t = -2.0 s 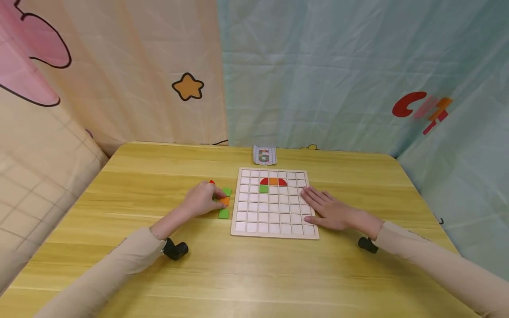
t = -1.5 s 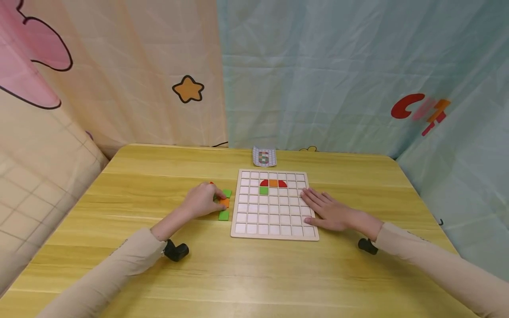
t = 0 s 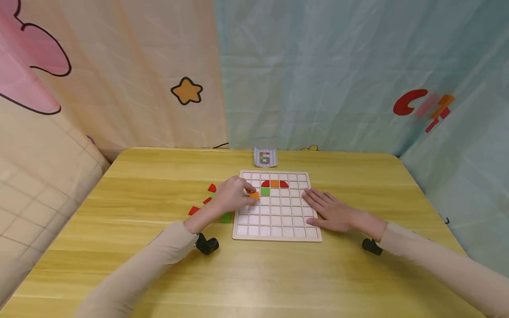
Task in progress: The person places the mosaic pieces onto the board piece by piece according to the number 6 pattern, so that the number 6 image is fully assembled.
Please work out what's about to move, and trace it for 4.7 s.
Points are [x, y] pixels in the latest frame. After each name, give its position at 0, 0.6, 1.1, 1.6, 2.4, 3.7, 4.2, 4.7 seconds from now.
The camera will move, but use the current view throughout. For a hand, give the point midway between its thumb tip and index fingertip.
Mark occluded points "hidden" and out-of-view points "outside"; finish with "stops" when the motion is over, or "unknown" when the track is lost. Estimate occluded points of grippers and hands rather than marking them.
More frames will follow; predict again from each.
orange square tile: [254, 196] [264, 199] stops
green square tile: [226, 195] [226, 195] [226, 195] [226, 195] hidden [227, 195] [227, 195] [237, 193]
left hand: [254, 198] [264, 201] [264, 202] [264, 202] [243, 195] [225, 196] [225, 196] [235, 195]

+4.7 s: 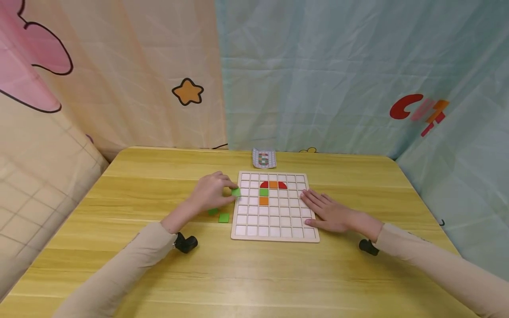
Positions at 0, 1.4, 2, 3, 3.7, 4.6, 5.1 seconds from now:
green square tile: [236, 193] [272, 200] stops
left hand: [234, 195] [271, 202] [274, 203] [273, 204] [271, 201] [232, 192] [208, 189]

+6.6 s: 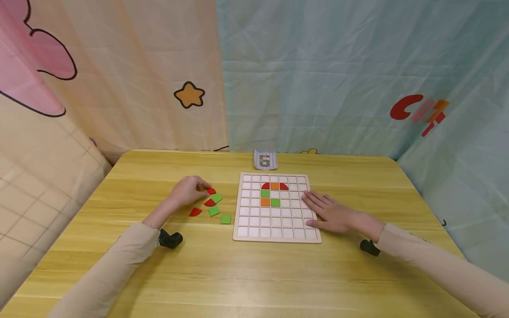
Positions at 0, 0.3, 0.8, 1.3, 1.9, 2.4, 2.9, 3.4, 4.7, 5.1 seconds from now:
red quarter-circle tile: [212, 191] [211, 190] [218, 188] [235, 186] [257, 189] [271, 194] [282, 199] [286, 202] stops
left hand: [205, 191] [206, 193] [215, 190] [231, 190] [254, 191] [268, 196] [278, 200] [283, 203] [283, 204] [278, 198]

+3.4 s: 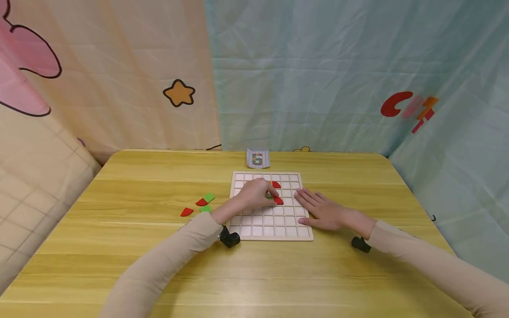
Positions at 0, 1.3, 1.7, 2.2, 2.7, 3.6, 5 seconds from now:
green square tile: [209, 198] [209, 198] [209, 198] [209, 198] [209, 198] [208, 197] [221, 194]
left hand: [275, 202] [275, 202] [270, 197] [249, 191] [228, 191] [207, 197] [220, 196]

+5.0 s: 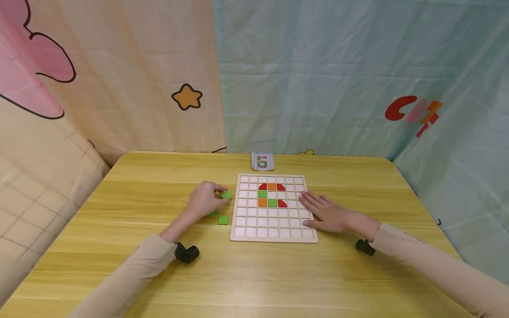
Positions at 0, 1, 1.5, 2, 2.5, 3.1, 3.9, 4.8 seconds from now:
green square tile: [227, 195] [255, 203] [271, 206] [280, 210] stops
left hand: [226, 197] [254, 206] [270, 208] [279, 211] [282, 213] [283, 214] [264, 206] [219, 197]

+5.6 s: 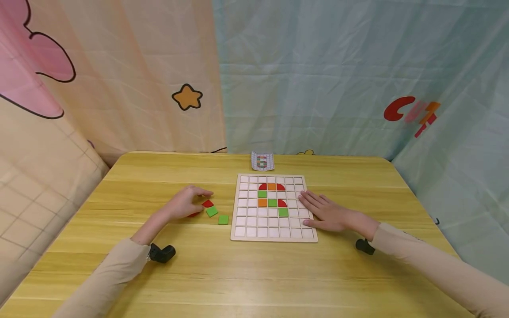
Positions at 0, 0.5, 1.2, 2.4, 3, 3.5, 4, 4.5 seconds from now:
red quarter-circle tile: [208, 204] [208, 203] [206, 203] [246, 200] [266, 205] [278, 213] [283, 219] [284, 220]
left hand: [204, 202] [204, 204] [202, 205] [243, 203] [264, 207] [276, 216] [282, 222] [282, 223]

